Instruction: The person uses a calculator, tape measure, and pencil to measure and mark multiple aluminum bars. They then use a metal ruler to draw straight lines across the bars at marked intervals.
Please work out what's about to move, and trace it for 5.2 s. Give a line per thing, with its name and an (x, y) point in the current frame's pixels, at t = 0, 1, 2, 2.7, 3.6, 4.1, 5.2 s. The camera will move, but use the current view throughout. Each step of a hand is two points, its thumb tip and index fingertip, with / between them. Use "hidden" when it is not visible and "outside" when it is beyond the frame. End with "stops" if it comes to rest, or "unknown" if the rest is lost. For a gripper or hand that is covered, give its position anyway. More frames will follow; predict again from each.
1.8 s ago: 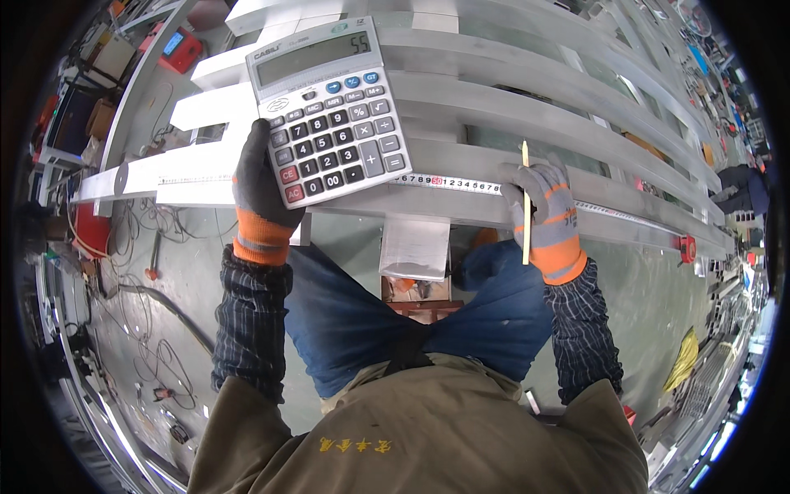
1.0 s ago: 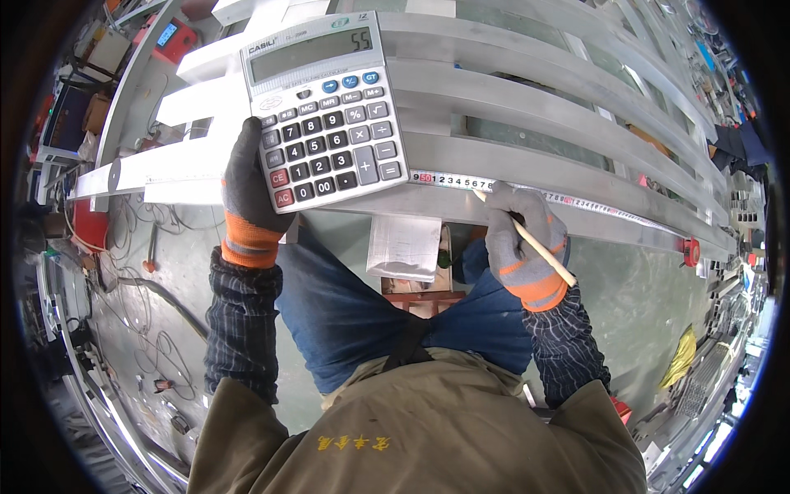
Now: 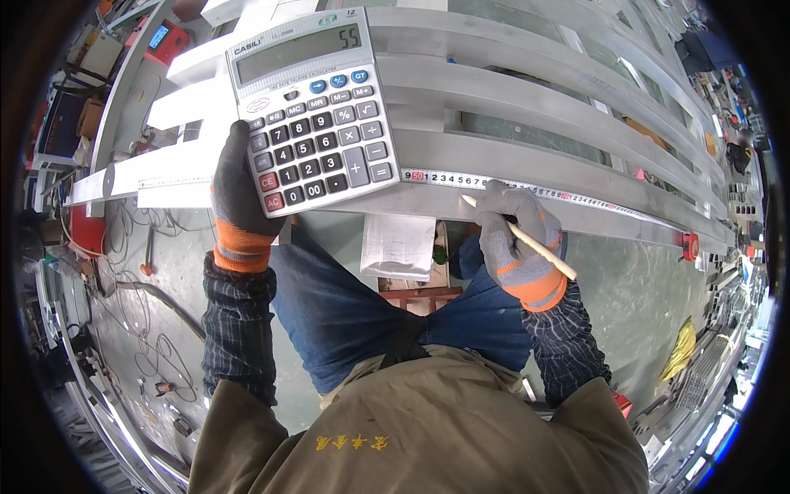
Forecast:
silver desktop calculator: (312, 114) (330, 110) (311, 113) (304, 114) (308, 114) (410, 108) (441, 117)
wooden pencil: (521, 236) (448, 180) (580, 261) (544, 246) (544, 241) (563, 218) (620, 238)
left hand: (285, 164)/(249, 123) (270, 133)/(295, 123) (242, 140)/(268, 125) (230, 140)/(266, 122) (232, 137)/(273, 120) (305, 109)/(355, 97) (376, 123)/(404, 113)
right hand: (483, 223)/(485, 208) (397, 179)/(411, 135) (565, 240)/(564, 228) (514, 228)/(523, 214) (518, 222)/(523, 210) (543, 196)/(539, 175) (605, 215)/(591, 195)

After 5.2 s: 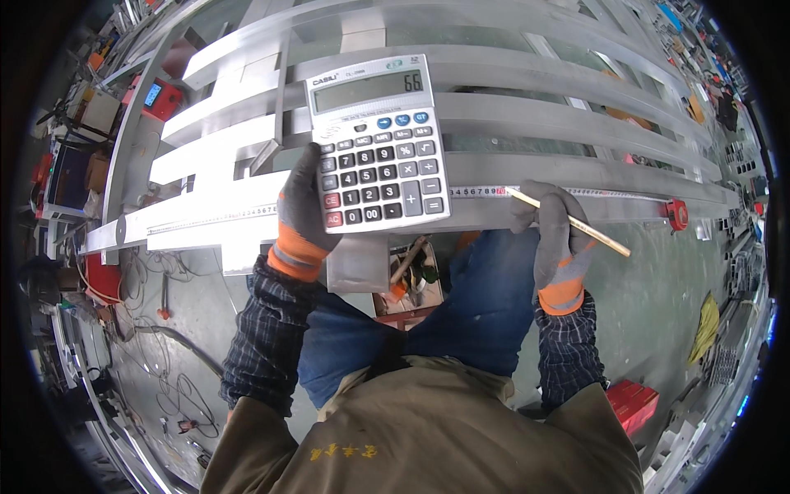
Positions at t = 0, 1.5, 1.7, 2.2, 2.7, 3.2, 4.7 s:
wooden pencil: (569, 220) (526, 230) (531, 229) (499, 230) (552, 234) (558, 236) (568, 234)
left hand: (320, 160)/(345, 147) (317, 164)/(342, 150) (316, 161)/(342, 150) (337, 167)/(343, 151) (350, 174)/(341, 148) (318, 168)/(326, 147) (300, 158)/(338, 149)
right hand: (546, 200)/(530, 183) (493, 221)/(492, 206) (496, 223)/(495, 209) (454, 213)/(466, 183) (516, 202)/(512, 178) (536, 218)/(536, 207) (544, 222)/(542, 212)

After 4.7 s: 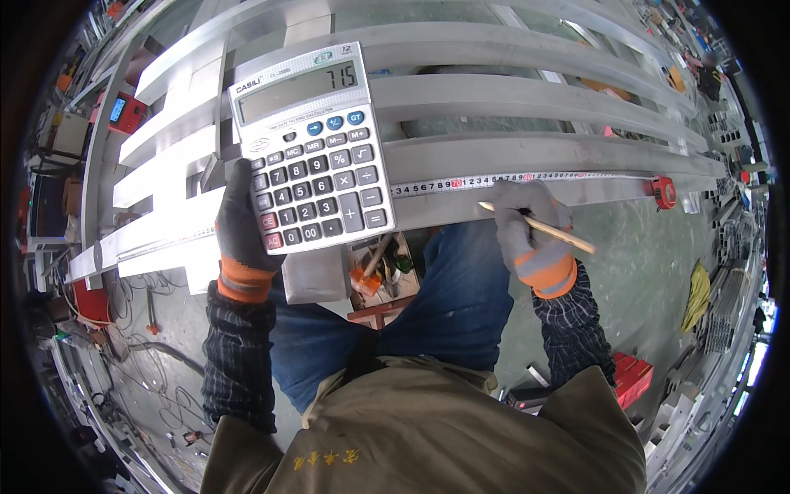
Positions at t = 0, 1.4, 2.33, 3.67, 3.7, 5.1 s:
wooden pencil: (538, 226) (591, 213) (569, 233) (557, 228) (560, 228) (451, 214)
left hand: (237, 172)/(277, 156) (244, 165)/(281, 152) (232, 173)/(265, 150) (239, 189)/(257, 161) (236, 186)/(258, 161) (269, 169)/(297, 160)
right hand: (510, 214)/(507, 203) (569, 192)/(554, 172) (541, 210)/(543, 199) (526, 213)/(528, 202) (526, 213)/(528, 202) (420, 211)/(428, 173)

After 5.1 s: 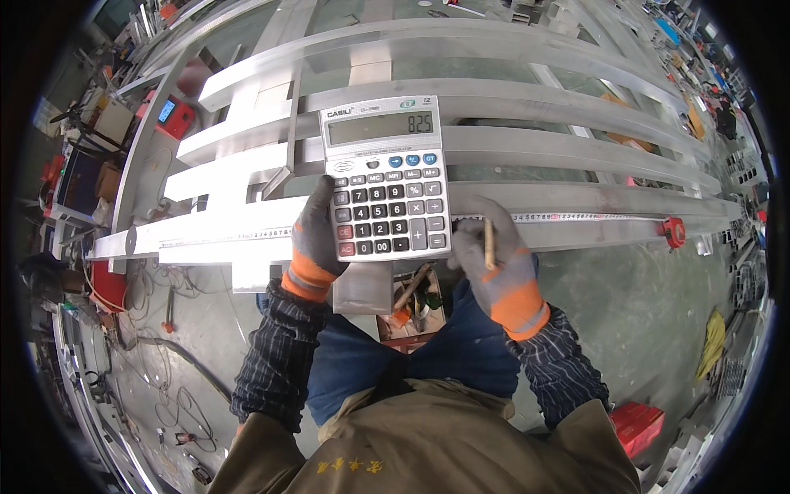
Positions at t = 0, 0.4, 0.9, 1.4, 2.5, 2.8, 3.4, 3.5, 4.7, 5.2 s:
silver desktop calculator: (385, 178) (378, 178) (376, 177) (374, 177) (376, 178) (373, 177) (382, 178) (386, 178) (362, 181) (354, 182)
wooden pencil: (489, 243) (621, 256) (602, 255) (601, 255) (614, 258) (550, 284) (480, 265) (482, 263) (631, 264) (619, 260)
left hand: (334, 188)/(358, 185) (306, 183)/(340, 176) (301, 188)/(326, 174) (293, 186)/(329, 173) (297, 189)/(327, 171) (302, 186)/(329, 170) (349, 201)/(339, 176) (348, 202)/(345, 180) (290, 193)/(308, 176) (281, 192)/(294, 172)
right hand: (463, 238)/(471, 208) (606, 236)/(593, 224) (579, 239)/(580, 233) (575, 241)/(579, 232) (589, 240)/(589, 232) (525, 259)/(529, 226) (451, 253)/(463, 210) (449, 250)/(463, 208) (618, 246)/(615, 240) (604, 241)/(606, 237)

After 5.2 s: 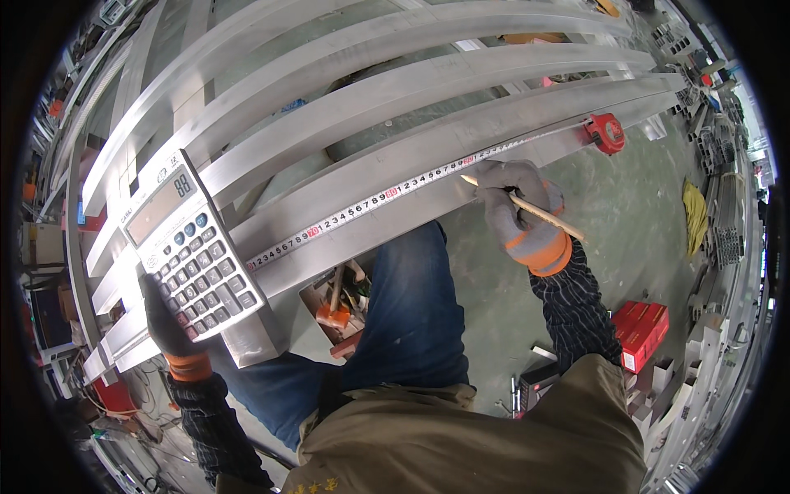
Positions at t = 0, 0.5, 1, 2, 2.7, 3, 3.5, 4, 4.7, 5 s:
silver desktop calculator: (193, 247) (193, 246) (195, 246) (205, 231) (198, 113) (221, 125) (201, 139) stops
wooden pencil: (523, 205) (519, 203) (525, 199) (426, 344) (415, 369) (506, 310) (609, 143) (589, 162) (579, 202) (572, 218)
red tape measure: (605, 133) (605, 133) (605, 133) (605, 133) (605, 133) (605, 133) (591, 132) (572, 157) (565, 198) (557, 210)
left hand: (151, 284)/(157, 256) (153, 283)/(160, 256) (152, 280)/(162, 253) (162, 269)/(172, 240) (179, 162)/(156, 136) (167, 143)/(180, 145) (159, 254)/(170, 226) (210, 341)/(234, 304) (207, 353)/(177, 335) (199, 363)/(179, 344)
right hand: (495, 185)/(491, 183) (483, 192)/(482, 179) (485, 189)/(484, 177) (403, 334)/(389, 319) (395, 355)/(380, 339) (477, 274)/(482, 243) (581, 144)/(594, 112) (565, 170)/(569, 132) (551, 204)/(563, 180) (553, 213)/(554, 193)

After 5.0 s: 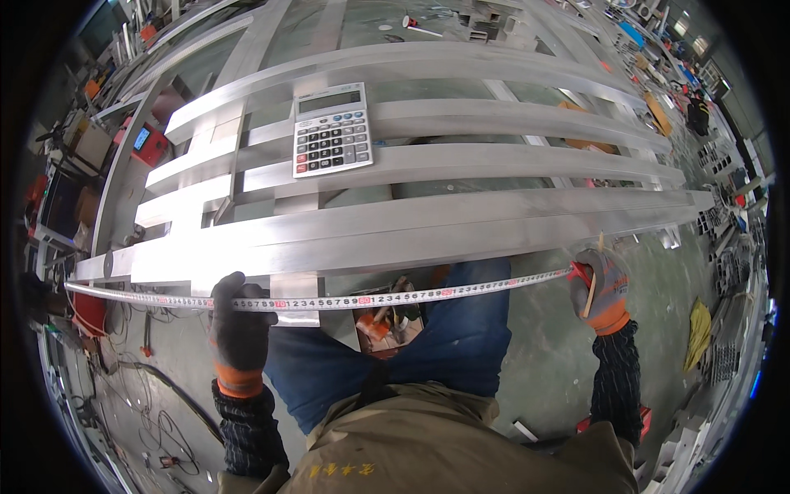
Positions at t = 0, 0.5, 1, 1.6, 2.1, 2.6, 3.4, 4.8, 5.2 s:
wooden pencil: (592, 282) (582, 291) (564, 280) (611, 204) (628, 220) (589, 315) hidden (581, 309) (581, 273)
red tape measure: (583, 274) (569, 278) (545, 271) (602, 190) (609, 199) stops
metal try square ruler: (231, 199) (231, 199) (231, 199) (238, 187) (205, 144) (353, 203) (489, 275) (507, 265) (509, 265)
left hand: (257, 300)/(245, 276) (270, 301)/(304, 288) (415, 336)/(430, 305) (236, 210)/(224, 198) (176, 188)/(176, 182) (220, 178)/(228, 148) (465, 187)/(467, 179) (473, 198)/(473, 176) (474, 198)/(472, 176)
right hand: (579, 276)/(584, 260) (560, 283)/(568, 260) (543, 285)/(558, 247) (605, 204)/(617, 183) (610, 211)/(629, 187) (576, 289)/(585, 255) (558, 258)/(549, 254) (569, 286)/(568, 264) (570, 256)/(567, 243)

